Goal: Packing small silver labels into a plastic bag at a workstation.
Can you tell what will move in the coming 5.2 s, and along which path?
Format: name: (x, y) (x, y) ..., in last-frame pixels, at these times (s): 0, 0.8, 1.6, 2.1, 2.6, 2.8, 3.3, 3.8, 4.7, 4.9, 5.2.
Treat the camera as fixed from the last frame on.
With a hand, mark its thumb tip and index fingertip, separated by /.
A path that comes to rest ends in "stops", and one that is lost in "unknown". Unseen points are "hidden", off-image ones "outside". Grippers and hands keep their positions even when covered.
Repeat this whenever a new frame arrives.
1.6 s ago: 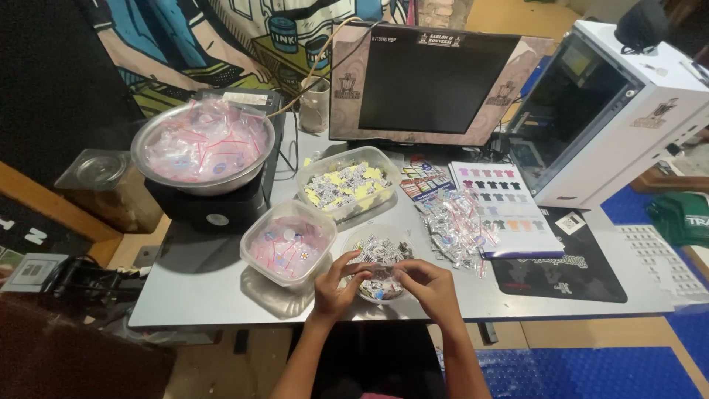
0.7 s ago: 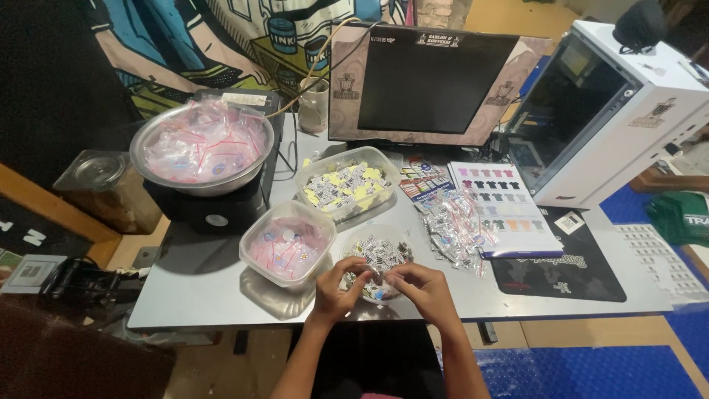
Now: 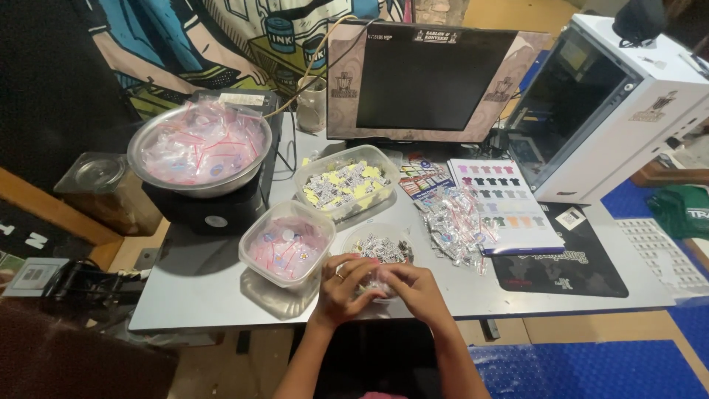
small clear zip bag: (373, 280) (358, 273) (364, 270) (363, 272) (369, 273) (369, 273) (371, 269) (369, 268) (374, 267) stops
left hand: (384, 294)/(376, 266) (368, 281)/(360, 257) (372, 280)/(363, 258) (379, 280)/(368, 258) (382, 281)/(375, 259) (381, 282)/(375, 261) (368, 276)/(363, 250) (374, 279)/(362, 253) (370, 271)/(361, 250) (374, 274)/(364, 252) (369, 270)/(363, 252)
right hand: (380, 275)/(374, 272) (369, 285)/(375, 281) (377, 265)/(383, 262) (395, 261)/(400, 256) (380, 273)/(385, 270) (380, 274)/(389, 269) (376, 276)/(395, 261) (375, 278)/(380, 269) (382, 279)/(385, 272) (382, 280)/(387, 274) (380, 280)/(381, 274)

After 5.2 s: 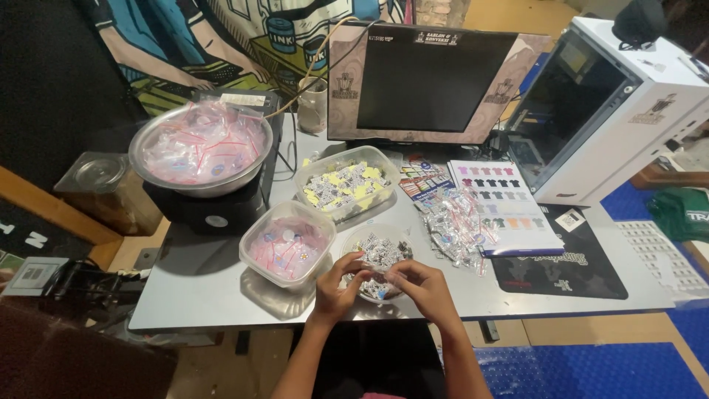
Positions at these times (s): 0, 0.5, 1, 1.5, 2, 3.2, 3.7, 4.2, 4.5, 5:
small clear zip bag: (376, 268) (377, 267) (373, 280) (371, 281) (358, 272) (365, 271) (370, 273) (372, 274) (373, 269) (372, 267)
small silver label: hidden hidden hidden hidden hidden (384, 257) (380, 267) (378, 271) hidden hidden
left hand: (370, 271)/(364, 253) (371, 271)/(365, 254) (385, 288)/(383, 269) (386, 292)/(380, 267) (370, 281)/(362, 255) (381, 278)/(369, 255) (383, 279)/(371, 255) (383, 285)/(378, 261) (389, 293)/(372, 255) (368, 274)/(359, 255)
right hand: (381, 281)/(381, 275) (382, 279)/(381, 269) (376, 281)/(372, 272) (375, 286)/(372, 271) (381, 281)/(374, 268) (392, 261)/(399, 259) (389, 273)/(385, 269) (386, 272)/(385, 263) (380, 271)/(387, 259) (385, 271)/(396, 256)

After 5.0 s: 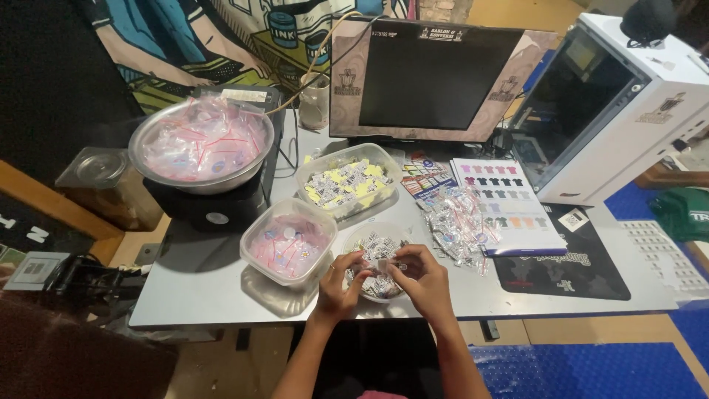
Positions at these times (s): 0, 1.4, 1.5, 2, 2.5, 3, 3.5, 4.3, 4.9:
left hand: (369, 272)/(361, 253) (365, 266)/(348, 241) (365, 267)/(348, 242) (362, 265)/(350, 241) (373, 270)/(362, 247) (389, 288)/(377, 256) (384, 279)/(379, 262) (372, 271)/(371, 268) (369, 271)/(367, 268)
right hand: (386, 269)/(398, 255) (392, 271)/(395, 263) (391, 272)/(394, 264) (393, 274)/(392, 267) (389, 282)/(392, 275) (388, 278)/(389, 270) (381, 286)/(381, 266) (384, 277)/(384, 274) (381, 275)/(383, 274)

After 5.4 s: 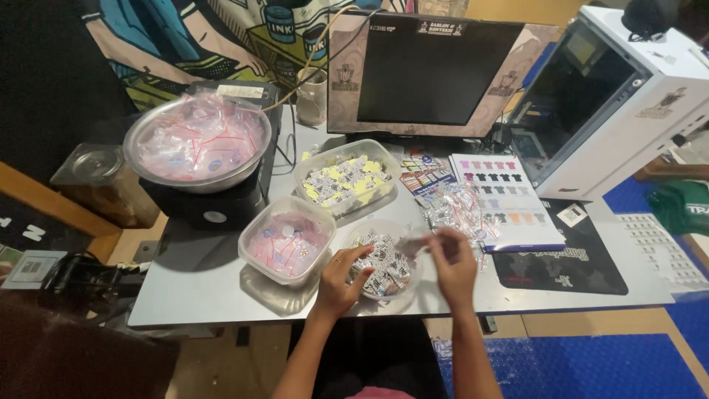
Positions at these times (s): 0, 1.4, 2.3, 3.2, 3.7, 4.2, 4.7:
small clear zip bag: hidden hidden (297, 229) (390, 253) (392, 247) (392, 253) (396, 262)
left hand: (374, 268)/(371, 248) (373, 267)/(373, 255) (291, 236)/(292, 222) (387, 267)/(393, 221) (379, 256)/(375, 233) (377, 250)/(375, 239) (397, 276)/(399, 256)
right hand: (432, 243)/(439, 233) (432, 222)/(444, 218) (434, 248)/(432, 242) (395, 259)/(396, 253) (414, 252)/(415, 249) (411, 253)/(412, 252) (409, 256)/(409, 256)

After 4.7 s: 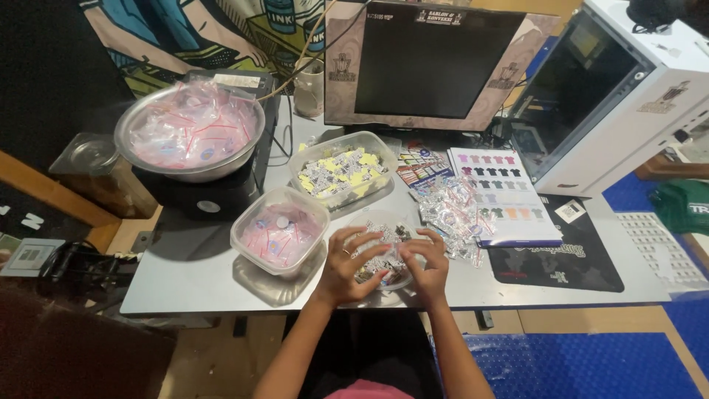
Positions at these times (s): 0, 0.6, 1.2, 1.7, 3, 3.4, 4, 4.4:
small clear zip bag: (387, 255) (384, 258) (383, 257) (382, 256) (380, 262) (377, 262) (362, 243) (369, 246)
left hand: (387, 270)/(389, 249) (388, 268)/(391, 245) (390, 269)/(388, 242) (391, 266)/(390, 241) (390, 266)/(390, 247) (388, 265)/(389, 248) (376, 245)/(363, 223) (381, 254)/(369, 228)
right hand: (400, 249)/(400, 250) (392, 261)/(392, 258) (388, 259)/(392, 260) (386, 264)/(391, 261) (385, 277)/(385, 262) (379, 282)/(383, 261) (404, 256)/(394, 231) (406, 250)/(389, 235)

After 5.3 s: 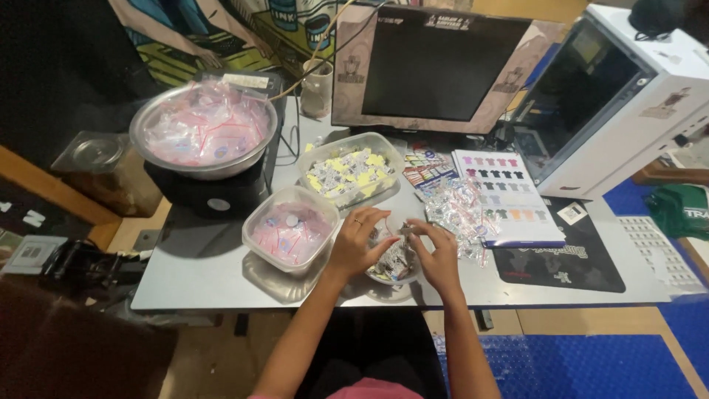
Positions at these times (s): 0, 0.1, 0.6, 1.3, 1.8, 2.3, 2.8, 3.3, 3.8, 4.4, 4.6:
left hand: (397, 237)/(390, 212) (394, 236)/(386, 212) (394, 243)/(393, 220) (396, 246)/(395, 226) (397, 249)/(394, 224) (397, 249)/(394, 222) (398, 252)/(397, 225) stops
right hand: (410, 236)/(408, 222) (409, 236)/(413, 224) (405, 234)/(409, 226) (394, 236)/(403, 214) (390, 243)/(403, 213) (395, 239)/(401, 231) (392, 243)/(398, 234) (392, 245)/(397, 229) stops

